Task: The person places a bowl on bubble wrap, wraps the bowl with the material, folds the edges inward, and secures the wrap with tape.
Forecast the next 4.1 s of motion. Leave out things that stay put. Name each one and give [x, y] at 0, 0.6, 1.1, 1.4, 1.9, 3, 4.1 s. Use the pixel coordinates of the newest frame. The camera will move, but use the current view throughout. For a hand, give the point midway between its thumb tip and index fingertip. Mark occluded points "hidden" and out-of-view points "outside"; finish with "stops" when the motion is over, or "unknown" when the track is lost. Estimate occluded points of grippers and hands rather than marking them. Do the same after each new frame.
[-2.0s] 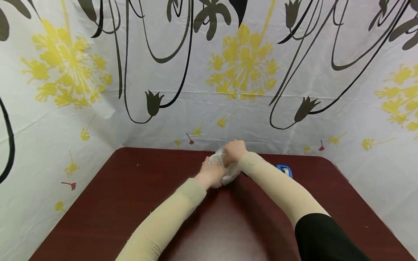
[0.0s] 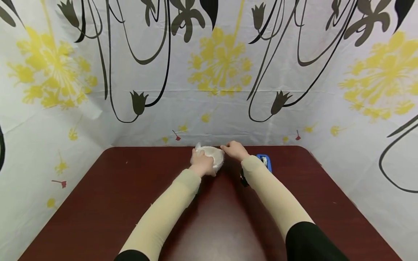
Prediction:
left hand: [217, 170] [217, 159] [191, 138] [184, 145] unknown

